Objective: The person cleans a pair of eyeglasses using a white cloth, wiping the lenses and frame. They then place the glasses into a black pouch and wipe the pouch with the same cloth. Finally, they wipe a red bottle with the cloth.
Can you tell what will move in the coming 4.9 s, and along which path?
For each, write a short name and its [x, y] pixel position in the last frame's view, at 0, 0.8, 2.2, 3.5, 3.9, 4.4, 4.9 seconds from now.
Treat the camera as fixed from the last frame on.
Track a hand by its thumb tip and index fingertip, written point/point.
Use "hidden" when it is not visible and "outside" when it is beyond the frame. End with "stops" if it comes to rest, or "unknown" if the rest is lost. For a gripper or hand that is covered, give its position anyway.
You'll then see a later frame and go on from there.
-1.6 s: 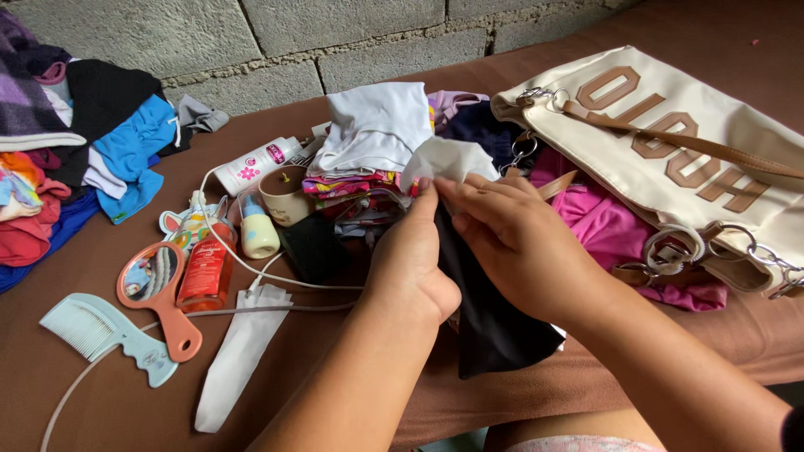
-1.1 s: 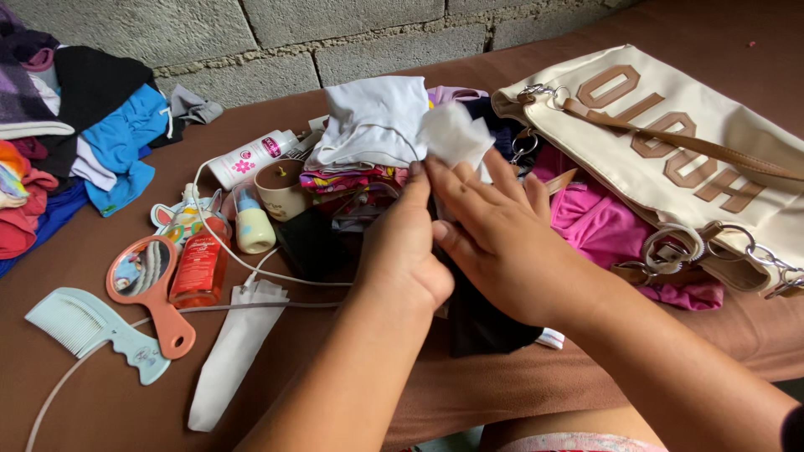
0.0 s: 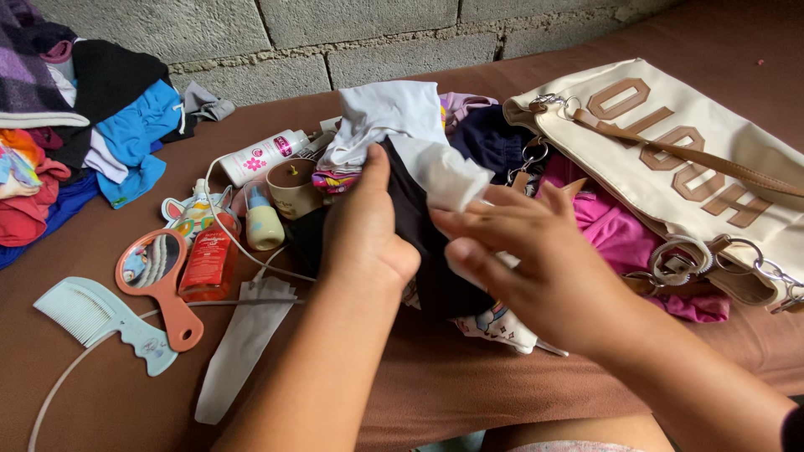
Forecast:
black drawstring pouch: [427, 245] [442, 216] [356, 122] [433, 118] [473, 211] [442, 184] [492, 205]
white wiping cloth: [452, 176] [496, 166] [532, 213] [445, 182] [457, 126] [462, 162] [493, 94]
left hand: [374, 140]/[405, 138] [403, 137]/[411, 134] [274, 49]/[302, 40] [411, 127]/[481, 121] [440, 146]/[499, 137] [390, 122]/[463, 118] [466, 156]/[499, 154]
right hand: [464, 243]/[446, 208] [516, 137]/[499, 109] [562, 161]/[537, 161] [448, 202]/[438, 130] [467, 146]/[444, 77] [483, 159]/[463, 102] [496, 93]/[486, 47]

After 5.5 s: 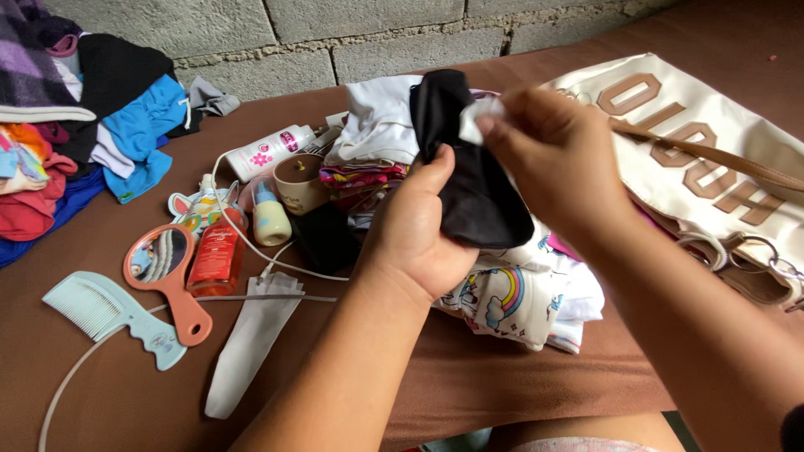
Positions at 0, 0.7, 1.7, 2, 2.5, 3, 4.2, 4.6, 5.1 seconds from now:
black drawstring pouch: [467, 169] [439, 159] [478, 220] [418, 159] [436, 196] [413, 173] [359, 128] [407, 149] [428, 160]
white wiping cloth: [479, 121] [467, 165] [493, 188] [431, 213] [418, 146] [514, 157] [458, 131] [499, 172] [453, 149]
left hand: [442, 148]/[470, 138] [421, 138]/[443, 123] [469, 154]/[486, 171] [392, 131]/[425, 156] [431, 158]/[455, 160] [388, 131]/[423, 134] [385, 138]/[439, 135] [383, 144]/[425, 138] [407, 153]/[461, 136]
right hand: [482, 125]/[481, 115] [472, 172]/[470, 161] [476, 159]/[471, 168] [454, 247]/[435, 223] [450, 185]/[422, 147] [528, 146]/[506, 122] [433, 215]/[413, 165] [487, 141]/[484, 128] [456, 148]/[455, 145]

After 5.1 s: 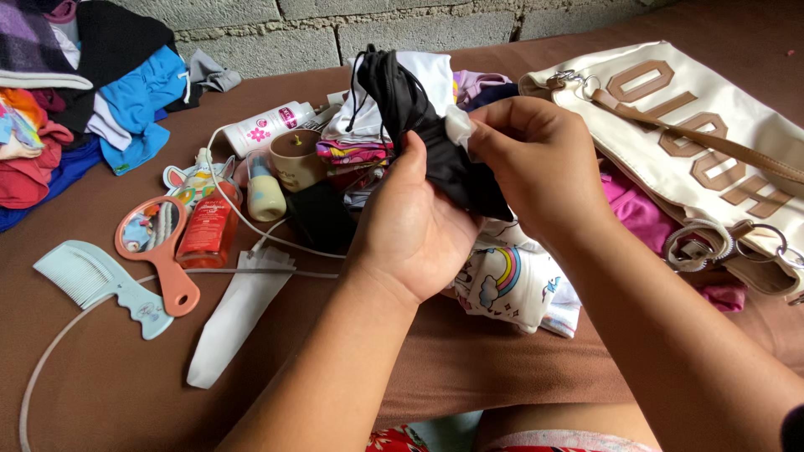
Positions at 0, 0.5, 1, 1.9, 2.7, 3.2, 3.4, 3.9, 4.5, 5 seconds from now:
black drawstring pouch: [433, 138] [446, 159] [434, 173] [429, 193] [435, 199] [437, 199] [434, 197] [438, 196] [451, 157] [442, 165]
white wiping cloth: [460, 128] [482, 154] [459, 181] [454, 189] [461, 180] [455, 183] [454, 184] [458, 189] [484, 150] [475, 164]
left hand: [412, 130]/[469, 115] [424, 150]/[481, 141] [424, 171]/[486, 165] [412, 181]/[468, 177] [407, 181]/[465, 180] [410, 178]/[465, 179] [416, 178]/[462, 179] [416, 176]/[461, 176] [414, 111]/[483, 116] [384, 125]/[469, 123]
right hand: [462, 127]/[462, 124] [482, 155]/[484, 152] [467, 185]/[470, 179] [456, 198]/[464, 189] [467, 192]/[469, 177] [467, 194]/[469, 185] [462, 191]/[467, 184] [467, 194]/[471, 189] [485, 159]/[488, 138] [488, 160]/[487, 154]

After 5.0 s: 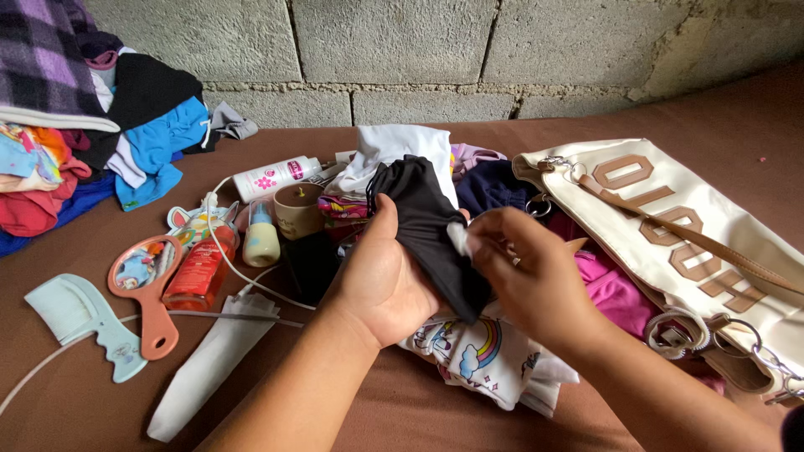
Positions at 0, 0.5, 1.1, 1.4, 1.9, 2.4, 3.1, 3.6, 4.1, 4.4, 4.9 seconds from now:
black drawstring pouch: [431, 236] [434, 259] [508, 313] [481, 314] [427, 261] [252, 225] [417, 231] [526, 222] [549, 236] [520, 245] [500, 218]
white wiping cloth: [461, 239] [450, 234] [458, 195] [451, 196] [426, 289] [464, 237] [374, 308] stops
left hand: [381, 194]/[458, 202] [413, 205]/[445, 204] [457, 217]/[486, 217] [439, 204]/[471, 200] [380, 204]/[436, 208] [183, 154]/[197, 161] [387, 148]/[395, 147] [383, 157]/[363, 126] [485, 259]/[503, 214] [488, 255]/[480, 237] [240, 211]/[216, 205]
right hand: [473, 237]/[472, 230] [455, 250]/[458, 225] [464, 212]/[461, 192] [461, 219]/[467, 204] [452, 306]/[450, 290] [476, 205]/[460, 194] [437, 280]/[425, 279] [600, 197]/[579, 203] [605, 202]/[580, 219] [530, 275]/[535, 196] [507, 209]/[522, 178]

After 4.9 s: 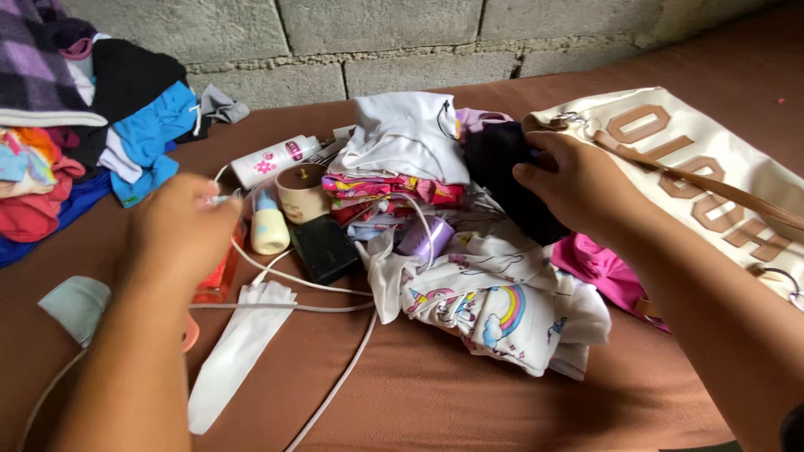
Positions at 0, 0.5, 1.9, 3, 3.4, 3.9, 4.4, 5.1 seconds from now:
black drawstring pouch: [515, 178] [483, 179] stops
white wiping cloth: [384, 276] [351, 287] [391, 208] [445, 194] [422, 180] [424, 165] [448, 185] [457, 169]
red bottle: [220, 270] [184, 259] [333, 196] [377, 187] [324, 172] [303, 154] [351, 177] [387, 178]
left hand: [241, 198]/[216, 194] [213, 274]/[185, 280] [356, 202]/[372, 195] [373, 195]/[391, 186] [314, 172]/[348, 167] [274, 159]/[326, 146] [326, 179]/[365, 176] [388, 192]/[395, 186]
right hand: [518, 172]/[531, 138] [364, 271]/[331, 247] [410, 202]/[401, 190] [454, 182]/[436, 168] [472, 172]/[464, 164] [482, 166]/[474, 149] [448, 162]/[423, 156] [491, 187]/[438, 144]

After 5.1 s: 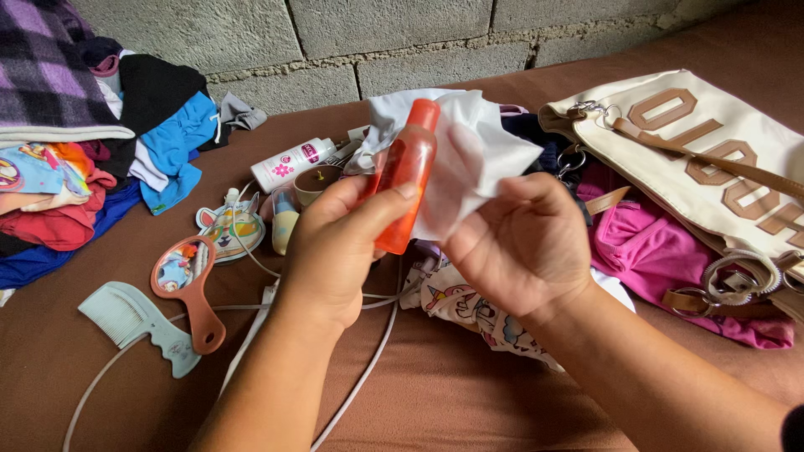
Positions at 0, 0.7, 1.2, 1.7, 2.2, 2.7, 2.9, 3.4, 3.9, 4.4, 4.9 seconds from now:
white wiping cloth: [475, 163] [499, 207] [478, 177] [479, 169] [473, 163] [457, 160] [457, 156] [455, 133] [521, 170] [515, 177] [538, 162]
red bottle: [404, 176] [441, 199] [443, 215] [462, 201] [449, 197] [443, 198] [443, 197] [440, 187] [429, 160] [450, 178] [448, 178]
left hand: [404, 189]/[410, 183] [439, 220]/[436, 205] [456, 220]/[422, 171] [473, 242]/[429, 192] [453, 237]/[403, 187] [410, 213]/[414, 251] [407, 208]/[421, 239] [411, 215]/[428, 225] [438, 227]/[390, 210] [460, 254]/[421, 234] [377, 210]/[433, 212]
right hand: [510, 179]/[454, 138] [484, 175]/[449, 170] [491, 153]/[455, 149] [520, 141]/[465, 144] [500, 134]/[460, 136] [501, 115]/[455, 118] [502, 108]/[459, 118] [492, 117]/[458, 122] [499, 139]/[479, 134] [513, 137]/[482, 138] [541, 112]/[517, 109]

